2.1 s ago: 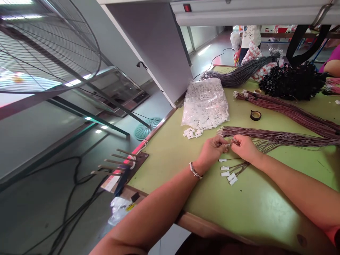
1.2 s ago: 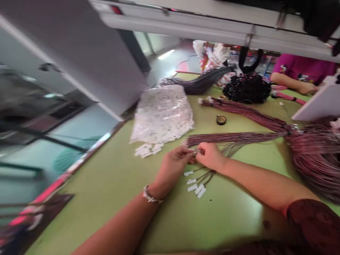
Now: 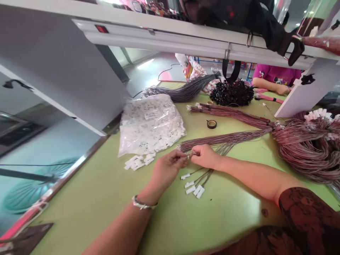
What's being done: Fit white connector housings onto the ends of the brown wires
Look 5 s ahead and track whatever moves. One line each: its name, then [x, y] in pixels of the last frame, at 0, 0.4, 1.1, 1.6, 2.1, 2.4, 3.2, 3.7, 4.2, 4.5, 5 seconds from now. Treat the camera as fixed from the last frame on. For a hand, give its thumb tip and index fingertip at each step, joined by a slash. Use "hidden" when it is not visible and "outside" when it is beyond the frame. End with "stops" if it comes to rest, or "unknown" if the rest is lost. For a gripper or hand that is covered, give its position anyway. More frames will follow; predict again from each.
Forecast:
white connector housing: [186, 157] [191, 157] [179, 159] [180, 159] [181, 159] [181, 162] [176, 177] stops
white connector housing: hidden hidden hidden hidden hidden hidden hidden [149, 155] [174, 161] [176, 159] [179, 161]
left hand: [188, 157]/[186, 159] [191, 159]/[190, 159] [187, 156]/[186, 155] [186, 156]/[184, 156] [188, 159]/[185, 160] [186, 161]/[184, 163] [148, 161]/[151, 156] [149, 159]/[152, 157] [174, 156]/[174, 156] [175, 157]/[177, 155] [182, 161]/[182, 158]
right hand: [191, 158]/[194, 159] [193, 158]/[198, 159] [191, 154]/[192, 154] [192, 157]/[193, 157] [190, 157]/[193, 157] [188, 155]/[192, 156] [190, 154]/[191, 151] [188, 153]/[192, 155] [187, 154]/[192, 157] [187, 156]/[193, 159] [188, 158]/[194, 161]

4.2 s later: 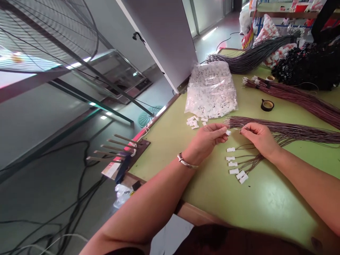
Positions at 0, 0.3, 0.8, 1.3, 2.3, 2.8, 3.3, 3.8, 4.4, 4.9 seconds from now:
white connector housing: [228, 132] [230, 132] [231, 134] [234, 135] [231, 151] stops
white connector housing: hidden hidden hidden hidden hidden [213, 118] [229, 132] [234, 136] [236, 137] [229, 148]
left hand: [229, 128]/[228, 128] [230, 129]/[230, 128] [233, 136]/[234, 133] [236, 137]/[237, 135] [208, 122]/[204, 121] [215, 121]/[217, 120] [232, 133]/[231, 130] [236, 137]/[237, 137] [238, 140]/[237, 140] [203, 124]/[207, 125]
right hand: [242, 130]/[244, 135] [240, 133]/[244, 138] [240, 135]/[245, 140] [242, 135]/[244, 139] [242, 130]/[240, 128] [243, 132]/[243, 134] [242, 135]/[241, 137] [240, 136]/[241, 140] [242, 138]/[242, 141] [240, 130]/[240, 131]

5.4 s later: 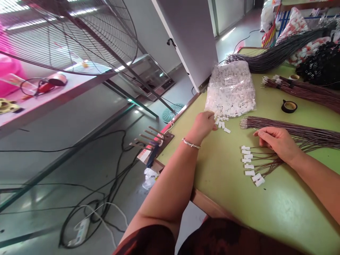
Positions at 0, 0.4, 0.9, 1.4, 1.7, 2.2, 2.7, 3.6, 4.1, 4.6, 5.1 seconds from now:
white connector housing: [227, 130] [229, 131] [243, 132] [249, 134] [249, 134] [250, 135] [253, 138] stops
small bunch of brown wires: [259, 132] [260, 133] [261, 134] [261, 134] [262, 134] [261, 136] [261, 138] stops
left hand: [212, 120]/[217, 121] [228, 132]/[230, 134] [246, 130]/[248, 128] [250, 134]/[248, 131] [252, 133]/[249, 131] [251, 133]/[248, 132] [256, 138]/[252, 138] stops
right hand: [258, 133]/[255, 138] [257, 135]/[258, 138] [260, 137]/[259, 138] [261, 136]/[260, 139] [262, 137]/[260, 140] [261, 139]/[260, 141] [259, 140]/[258, 143] stops

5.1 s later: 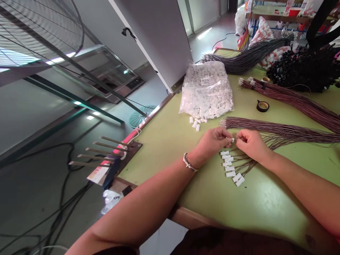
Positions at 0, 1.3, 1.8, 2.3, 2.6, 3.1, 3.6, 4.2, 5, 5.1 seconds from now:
white connector housing: [232, 140] [232, 148] hidden hidden hidden hidden hidden hidden hidden hidden
white connector housing: hidden [211, 128] [211, 128] [211, 128] [211, 128] [214, 126] [218, 127] [224, 131] stops
bunch of brown wires: hidden hidden [231, 135] [228, 142] [235, 127] [235, 131] [236, 126] [240, 128] stops
left hand: [234, 141]/[231, 140] [233, 148]/[231, 150] [222, 130]/[229, 131] [213, 121]/[219, 120] [202, 116]/[206, 118] [215, 127]/[218, 125] [219, 128]/[221, 124] [226, 133]/[227, 128] [225, 129]/[226, 127] [225, 129]/[226, 128]
right hand: [238, 142]/[238, 144] [239, 138]/[241, 141] [232, 138]/[233, 138] [230, 139]/[231, 139] [233, 128]/[234, 127] [229, 135]/[233, 136] [233, 130]/[236, 132] [237, 132]/[239, 133] stops

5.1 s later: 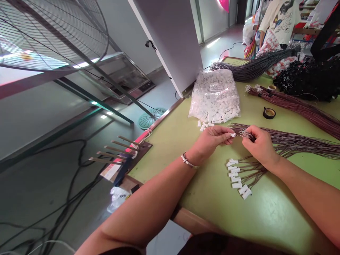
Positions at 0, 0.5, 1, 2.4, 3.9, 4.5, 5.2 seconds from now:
white connector housing: [233, 135] [235, 136] [237, 139] [235, 141] [236, 138] stops
left hand: [233, 134]/[234, 133] [235, 138]/[234, 136] [240, 141]/[233, 140] [234, 145]/[232, 151] [240, 141]/[238, 143] [239, 144]/[240, 143] [240, 140]/[237, 141]

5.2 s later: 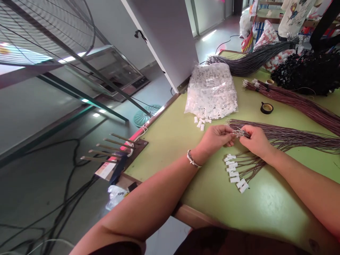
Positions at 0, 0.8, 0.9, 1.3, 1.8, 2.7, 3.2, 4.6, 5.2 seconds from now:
white connector housing: [234, 135] [236, 138] [231, 143] [228, 152] stops
white connector housing: hidden [201, 127] [201, 127] [201, 126] [221, 136] [230, 136] [229, 134] [233, 135] [233, 138]
left hand: [237, 135]/[235, 136] [235, 138]/[232, 139] [233, 144]/[231, 145] [210, 128]/[205, 126] [221, 133]/[225, 133] [233, 132]/[231, 134] [232, 130]/[230, 133] [237, 139]/[234, 138] [236, 143]/[233, 141]
right hand: [241, 138]/[243, 139] [241, 139]/[243, 142] [238, 138]/[244, 143] [238, 137]/[239, 133] [242, 134]/[244, 136] [239, 130]/[243, 136] [241, 133]/[243, 137] [240, 139]/[243, 140] [240, 142]/[240, 141]

